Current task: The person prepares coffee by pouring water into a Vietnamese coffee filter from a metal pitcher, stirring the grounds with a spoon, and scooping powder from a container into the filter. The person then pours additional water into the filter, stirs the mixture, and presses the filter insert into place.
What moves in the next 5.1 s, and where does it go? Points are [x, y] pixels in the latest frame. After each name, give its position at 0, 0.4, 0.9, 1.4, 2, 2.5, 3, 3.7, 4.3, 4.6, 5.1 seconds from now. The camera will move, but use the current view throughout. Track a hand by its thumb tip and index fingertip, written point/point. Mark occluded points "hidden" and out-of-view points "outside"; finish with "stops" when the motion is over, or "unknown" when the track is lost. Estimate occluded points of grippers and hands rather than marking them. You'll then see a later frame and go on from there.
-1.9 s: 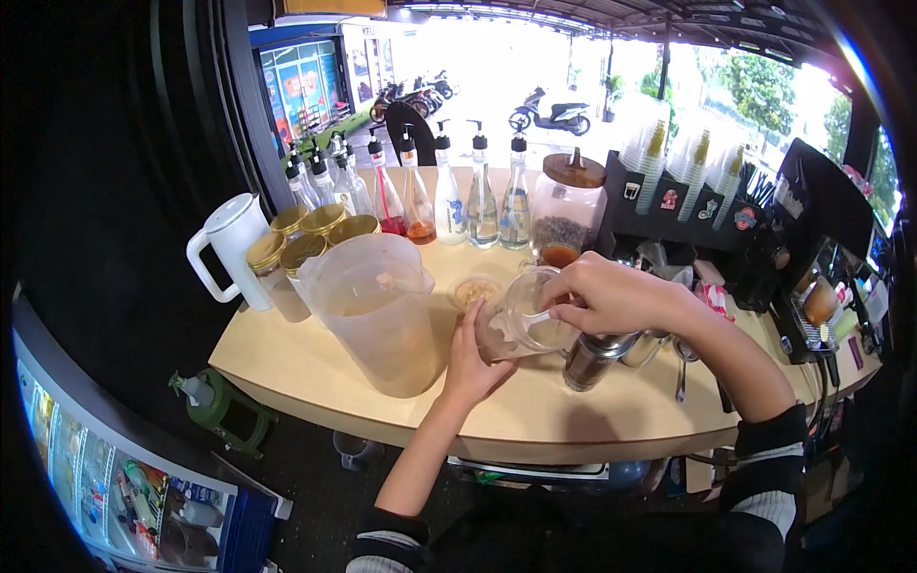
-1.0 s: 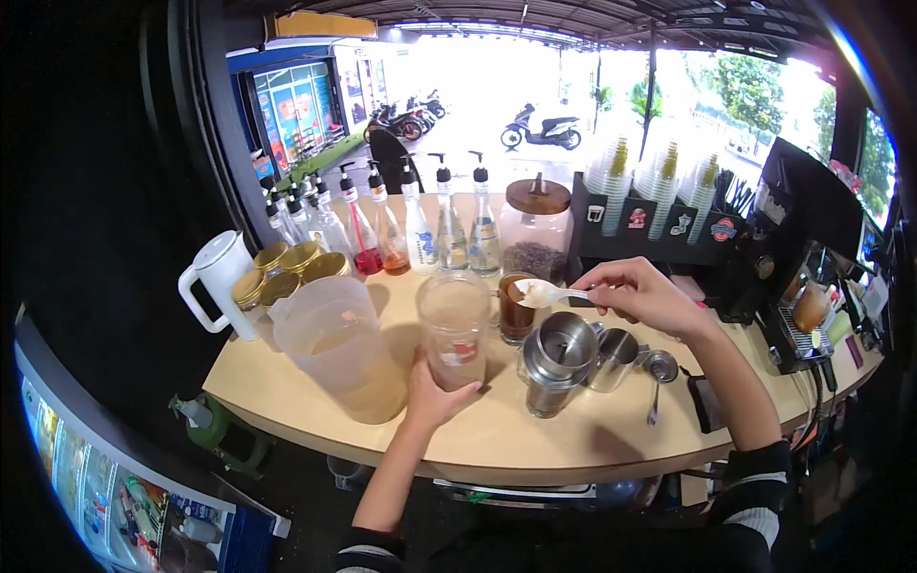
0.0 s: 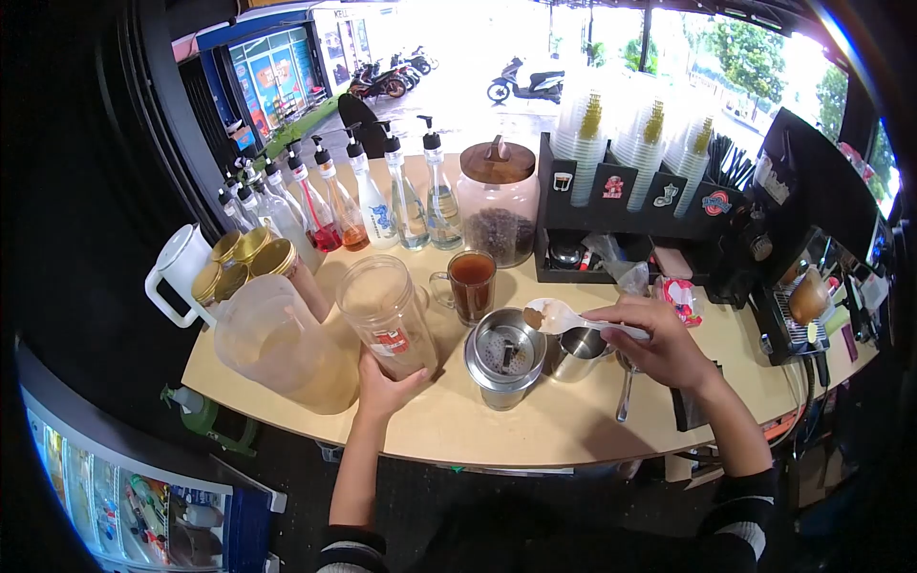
white plastic spoon: [567, 319] [565, 316] [543, 310] [539, 310] [551, 311] [548, 318] [415, 264] hidden hidden hidden hidden
small steel pitcher: [577, 354] [577, 354] [577, 354] [577, 354] [577, 354] [577, 354] [577, 354] [577, 354] [578, 351] [580, 352] [598, 347]
left hand: [426, 371]/[387, 329] [425, 372]/[388, 331] [426, 370]/[390, 329] [428, 370]/[390, 330] [425, 368]/[390, 330] [426, 370]/[388, 331] [423, 369]/[365, 330] [411, 373]/[354, 336] [519, 388]/[507, 309] [519, 387]/[506, 316] [502, 387]/[497, 327]
right hand: [609, 335]/[588, 317] [606, 329]/[588, 311] [581, 328]/[562, 309] [577, 331]/[557, 312] [591, 330]/[573, 310] [585, 339]/[568, 318] [458, 271]/[451, 261] [562, 271]/[565, 262] [613, 342]/[610, 343] [612, 344]/[613, 350] [636, 332]/[640, 336]

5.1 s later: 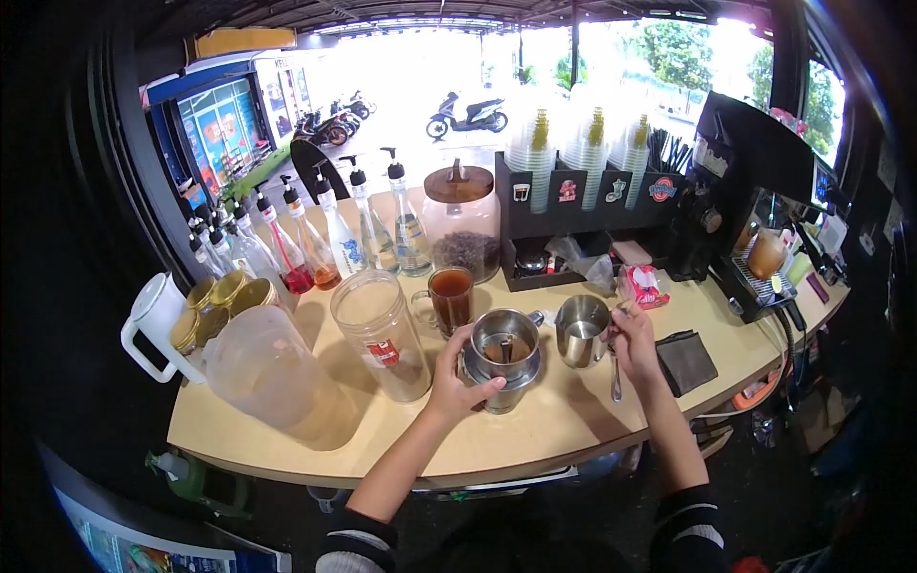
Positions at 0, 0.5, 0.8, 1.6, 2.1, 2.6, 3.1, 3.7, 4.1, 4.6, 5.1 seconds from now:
small steel pitcher: [583, 329] [579, 293] [561, 292] [549, 291] [554, 288] [561, 284] [544, 271] [549, 285] [570, 279] [565, 328] [553, 335]
right hand: [614, 311]/[618, 314] [611, 260]/[621, 261] [589, 261]/[603, 258] [573, 263]/[594, 257] [580, 261]/[599, 254] [584, 258]/[602, 249] [569, 244]/[589, 237] [573, 256]/[597, 246] [594, 251]/[613, 247] [590, 309]/[602, 315] [584, 326]/[591, 332]

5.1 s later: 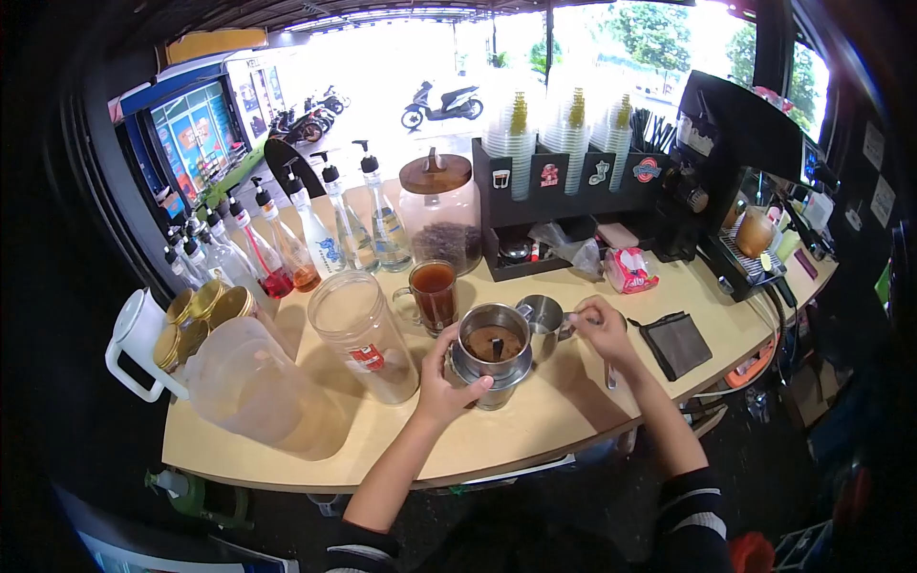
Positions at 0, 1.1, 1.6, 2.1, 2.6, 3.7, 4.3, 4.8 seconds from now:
metal spoon: [610, 372] [500, 321] [496, 318] [518, 308] [535, 311] [532, 313] [519, 317] [504, 324]
left hand: [490, 380]/[470, 326] [491, 379]/[471, 328] [491, 380]/[473, 328] [501, 383]/[446, 331] [516, 373]/[469, 313] [515, 379]/[464, 320] stops
right hand: [574, 314]/[581, 320] [513, 313]/[515, 318] [508, 319]/[505, 316] [513, 317]/[505, 314] [520, 310]/[514, 316] [519, 320]/[511, 314] [523, 330]/[512, 326] [518, 339]/[503, 324]

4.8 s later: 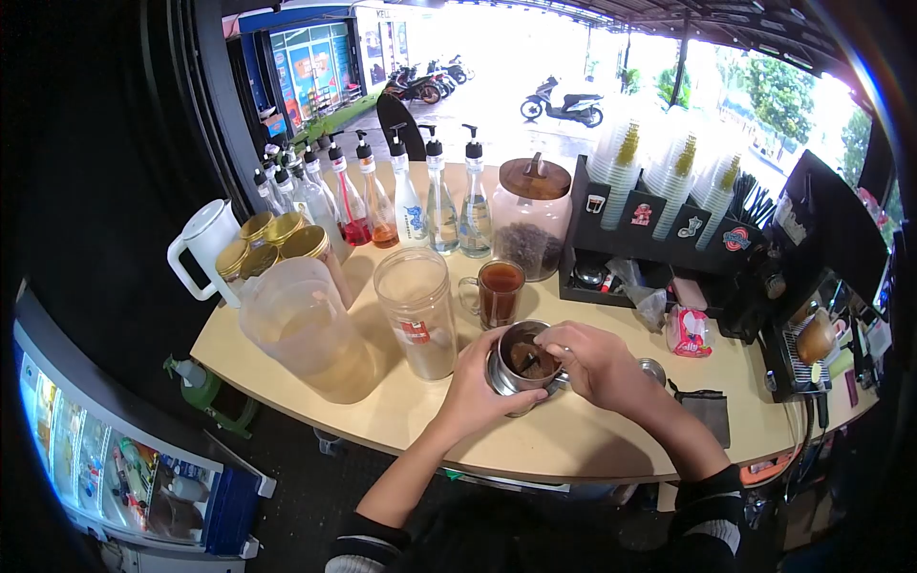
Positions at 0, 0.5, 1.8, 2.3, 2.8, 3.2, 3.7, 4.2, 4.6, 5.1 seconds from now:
metal spoon: [542, 354] [544, 355] [549, 342] [551, 347] [549, 344] [553, 338] stops
left hand: [539, 395]/[511, 330] [532, 393]/[513, 326] [540, 389]/[498, 297] [537, 387]/[505, 315] [529, 394]/[512, 325] stops
right hand: [555, 366]/[545, 348] [558, 345]/[548, 343] [558, 329]/[548, 332] [554, 335]/[544, 340] [546, 337]/[539, 344] [559, 319]/[547, 343] [548, 326]/[545, 335] [555, 327]/[546, 344] [564, 315]/[545, 343] [581, 299]/[554, 333]

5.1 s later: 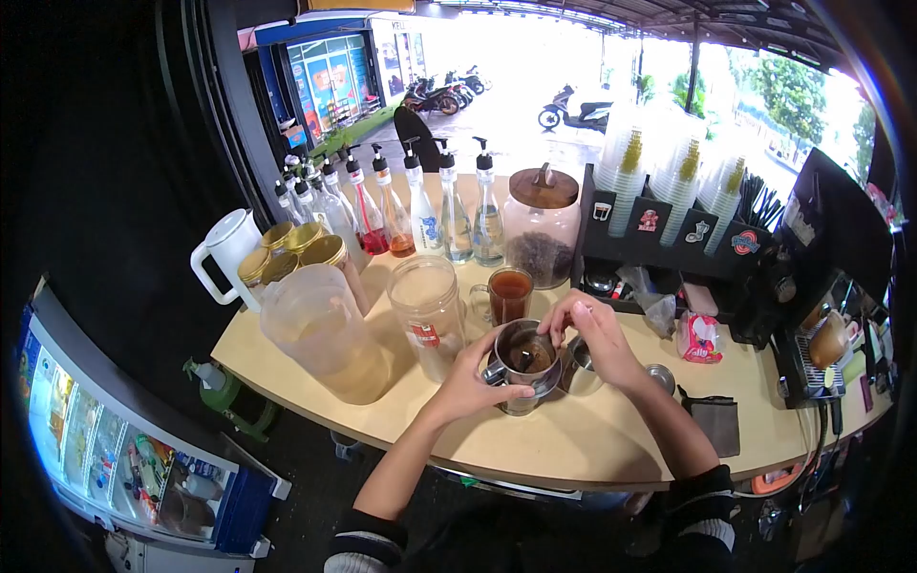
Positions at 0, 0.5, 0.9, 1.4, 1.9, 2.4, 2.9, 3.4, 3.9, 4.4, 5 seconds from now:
right hand: [578, 302]/[554, 335] [574, 302]/[554, 333] [580, 305]/[554, 337] [580, 306]/[555, 335] [585, 306]/[561, 333] [580, 327]/[571, 334] [580, 332]/[570, 329] [568, 332]/[563, 329] [564, 330]/[552, 333] [556, 347]/[555, 344] [548, 330]/[547, 341]

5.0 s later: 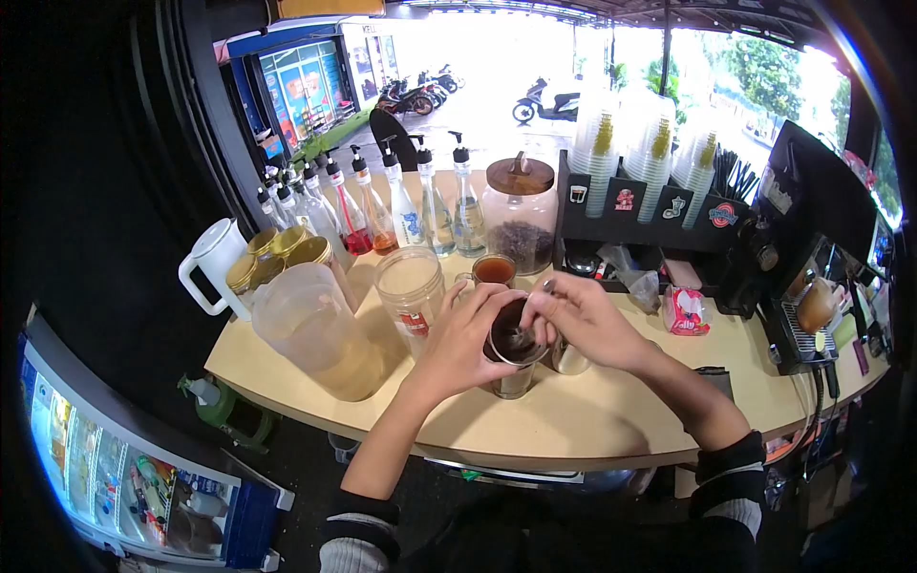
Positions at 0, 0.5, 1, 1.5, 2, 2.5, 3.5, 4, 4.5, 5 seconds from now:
metal spoon: [530, 315] [530, 312] [538, 305] [535, 313] [539, 325] [531, 338] [536, 340] [538, 332] [542, 317] [531, 310]
left hand: [514, 364]/[517, 292] [512, 361]/[515, 292] [510, 365]/[515, 295] [533, 352]/[497, 294] [541, 339]/[482, 298] [538, 341]/[479, 298] [521, 357]/[496, 293] [516, 365]/[515, 295] [523, 357]/[500, 292] [527, 343]/[515, 293]
right hand: [532, 303]/[532, 315] [527, 306]/[536, 308] [538, 294]/[539, 312] [550, 305]/[536, 305] [556, 317]/[540, 315] [551, 338]/[537, 332] [554, 339]/[540, 332] [548, 315]/[543, 321] [581, 281]/[564, 299] [526, 304]/[523, 303]

